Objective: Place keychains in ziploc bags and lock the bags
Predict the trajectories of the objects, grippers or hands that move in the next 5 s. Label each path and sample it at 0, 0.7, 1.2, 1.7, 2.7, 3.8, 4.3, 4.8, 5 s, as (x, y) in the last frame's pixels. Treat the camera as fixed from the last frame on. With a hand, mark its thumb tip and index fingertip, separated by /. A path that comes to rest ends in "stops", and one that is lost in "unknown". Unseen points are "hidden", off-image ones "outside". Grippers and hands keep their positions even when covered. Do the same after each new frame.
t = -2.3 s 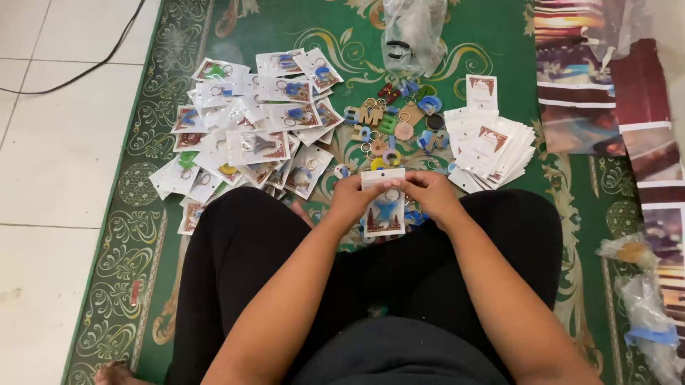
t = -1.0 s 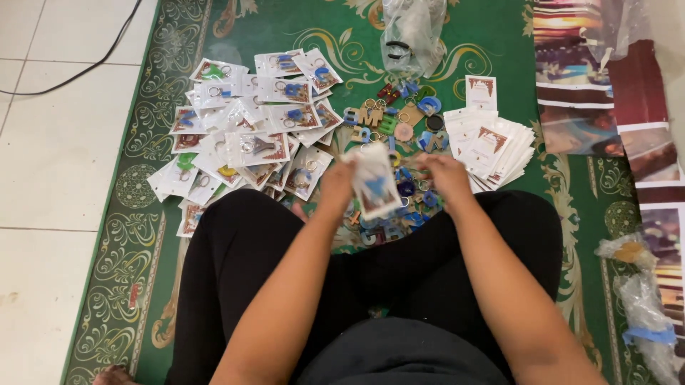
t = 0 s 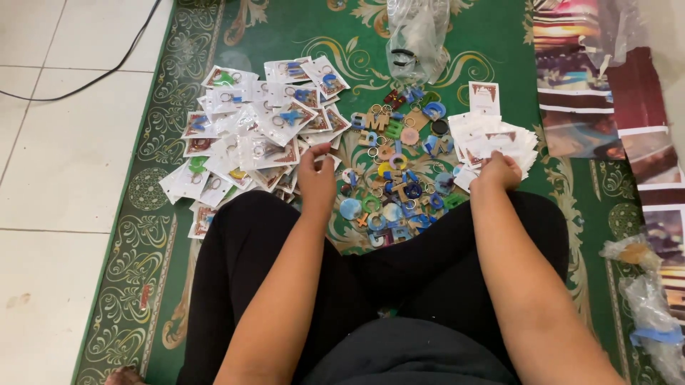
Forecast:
white printed ziploc bag: (495, 144) (379, 181) (391, 189) (383, 190) (364, 168) (355, 152) (384, 180) (398, 193) (402, 196)
small blue letter keychain: hidden hidden hidden hidden hidden (408, 109) (430, 183) (427, 193) (416, 184)
left hand: (328, 161)/(328, 146) (396, 184)/(386, 202) (384, 191)/(375, 207) (379, 195)/(374, 208) (379, 188)/(357, 162) (373, 170)/(349, 154) (392, 202)/(381, 164) (404, 214)/(392, 175) (404, 216)/(394, 176)
right hand: (494, 151)/(504, 154) (392, 192)/(392, 186) (396, 189)/(398, 184) (389, 198)/(381, 203) (407, 173)/(409, 168) (405, 114)/(409, 108) (433, 173)/(430, 167) (426, 182)/(426, 181) (415, 189)/(417, 188)

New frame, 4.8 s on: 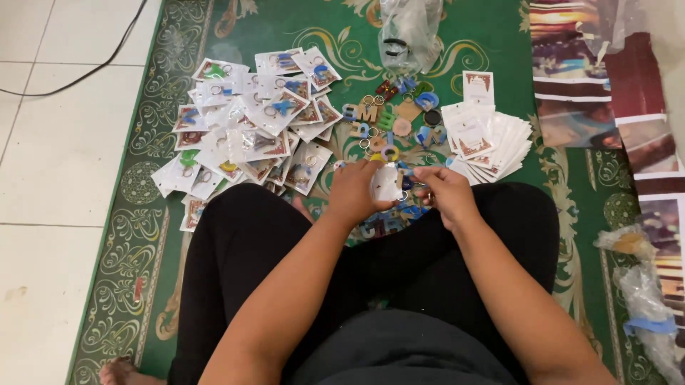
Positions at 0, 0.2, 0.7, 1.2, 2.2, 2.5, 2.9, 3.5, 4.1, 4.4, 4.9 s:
white printed ziploc bag: (385, 184) (389, 187) (391, 191) (395, 193) (387, 177) (388, 177) (377, 160) (402, 170) (390, 191) stops
small blue letter keychain: (417, 184) (406, 175) (391, 187) (392, 192) (383, 171) (382, 172) (371, 158) (394, 174) (383, 196) stops
left hand: (393, 206)/(382, 166) (394, 208)/(384, 167) (394, 212)/(388, 169) (394, 216)/(391, 174) (357, 165)/(357, 161) (370, 176)/(362, 162) (362, 166)/(353, 157) (394, 182)/(384, 174) (390, 173)/(387, 170) (382, 165)/(383, 166) (379, 162)/(381, 163)
right hand: (415, 172)/(416, 172) (405, 180)/(407, 179) (402, 192)/(401, 183) (406, 187)/(395, 189) (413, 183)/(397, 170) (414, 187)/(393, 172) (427, 167)/(420, 154) (416, 162)/(420, 161) (402, 177)/(413, 181) (402, 169)/(408, 176) (406, 169)/(409, 174)

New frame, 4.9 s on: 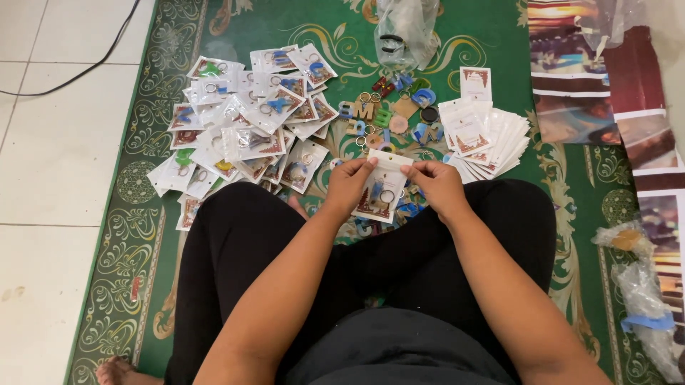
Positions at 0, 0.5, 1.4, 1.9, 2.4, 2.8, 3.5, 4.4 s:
white printed ziploc bag: (382, 186) (365, 173) (329, 143) (329, 141) (332, 142) (311, 140) stops
small blue letter keychain: (377, 190) (362, 178) (333, 144) (333, 143) (333, 145) (311, 144) stops
white printed ziploc bag: (466, 128) (466, 128) (466, 128) (482, 124) (492, 118) (507, 101) (404, 158) (385, 181)
left hand: (375, 160)/(377, 161) (360, 153)/(362, 157) (305, 145)/(272, 138) (315, 147)/(292, 140) (323, 156)/(308, 140) (335, 172)/(319, 154) (377, 177)/(374, 177) (394, 183)/(382, 197)
right hand: (402, 167)/(405, 172) (410, 167)/(413, 174) (451, 139)/(457, 133) (468, 143)/(482, 133) (498, 128)/(503, 131) (508, 119)/(515, 121) (409, 172)/(416, 164) (396, 191)/(401, 187)

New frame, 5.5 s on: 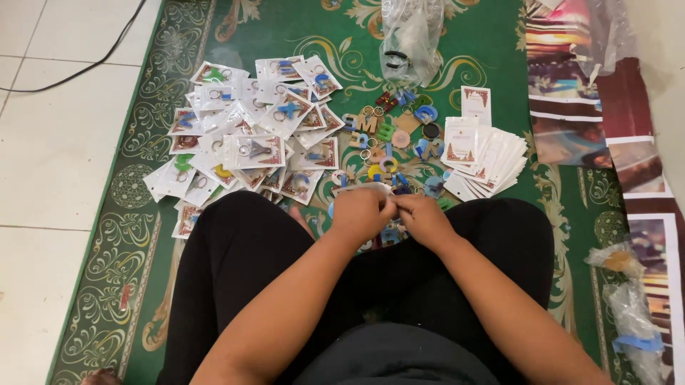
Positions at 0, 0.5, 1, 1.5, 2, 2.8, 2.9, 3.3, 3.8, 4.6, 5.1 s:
white printed ziploc bag: (375, 192) (388, 204) (379, 183) (370, 166) (368, 163) (367, 166) (368, 171) (378, 185) (381, 200) (385, 198) (379, 196)
red letter keychain: (386, 102) (386, 102) (386, 102) (386, 102) (384, 101) (407, 111) (422, 118) (430, 171) (414, 203) (411, 209) (421, 191)
left hand: (387, 199)/(378, 215) (391, 224)/(394, 183) (388, 205)/(376, 168) (383, 181)/(366, 152) (383, 176)/(365, 150) (381, 180)/(361, 156) (381, 184)/(362, 160) (391, 205)/(375, 165) (390, 225)/(377, 176) (393, 222)/(390, 174) (386, 216)/(381, 175)
right hand: (400, 206)/(384, 199) (392, 211)/(386, 201) (402, 169)/(402, 167) (390, 120)/(397, 107) (384, 111)/(392, 101) (404, 121)/(417, 101) (420, 129)/(429, 114) (427, 181)/(431, 161) (414, 212)/(398, 187) (416, 217)/(391, 191) (415, 198)/(414, 175)

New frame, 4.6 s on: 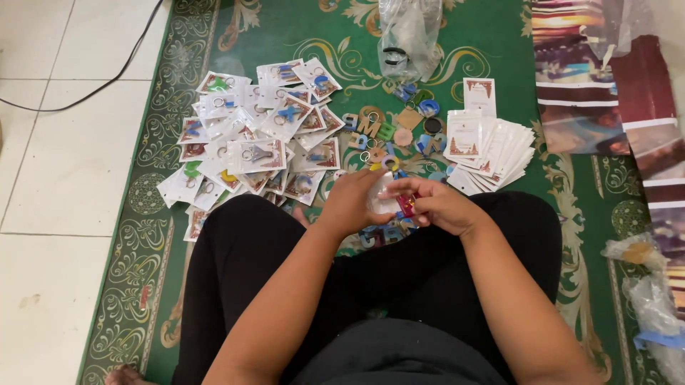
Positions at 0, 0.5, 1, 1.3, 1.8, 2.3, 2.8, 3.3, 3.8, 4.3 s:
red letter keychain: (407, 204) (418, 185) (417, 182) (402, 183) (391, 198) (386, 202) (380, 206) stops
right hand: (414, 213)/(389, 187) (414, 193)/(413, 170) (420, 174)/(414, 158) (409, 179)/(408, 172) (401, 194)/(400, 186) (401, 195)/(400, 191) (399, 202)/(393, 195) (401, 206)/(392, 193) (405, 191)/(399, 187) (400, 195)/(392, 193)

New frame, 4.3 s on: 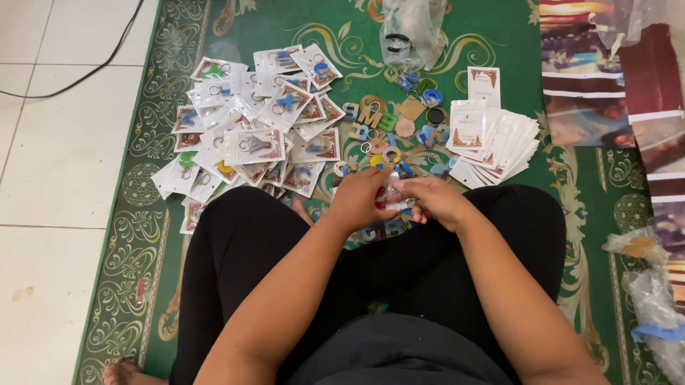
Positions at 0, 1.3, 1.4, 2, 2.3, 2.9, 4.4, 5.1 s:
white printed ziploc bag: (392, 194) (393, 195) (394, 195) (393, 181) (385, 169) (384, 168) (381, 188) (385, 188)
red letter keychain: (381, 199) hidden hidden (379, 186) (374, 170) (373, 168) (378, 201) (383, 201)
left hand: (396, 214)/(392, 168) (396, 216)/(394, 172) (397, 217)/(396, 172) (398, 204)/(384, 147) (353, 164)/(351, 158) (370, 172)/(366, 166) (391, 173)/(385, 170) (386, 165)/(387, 166)
right hand: (402, 186)/(393, 184) (399, 193)/(391, 189) (397, 194)/(389, 190) (403, 183)/(394, 179) (409, 170)/(398, 164) (410, 172)/(399, 165) (398, 173)/(400, 172) (397, 169)/(405, 173)

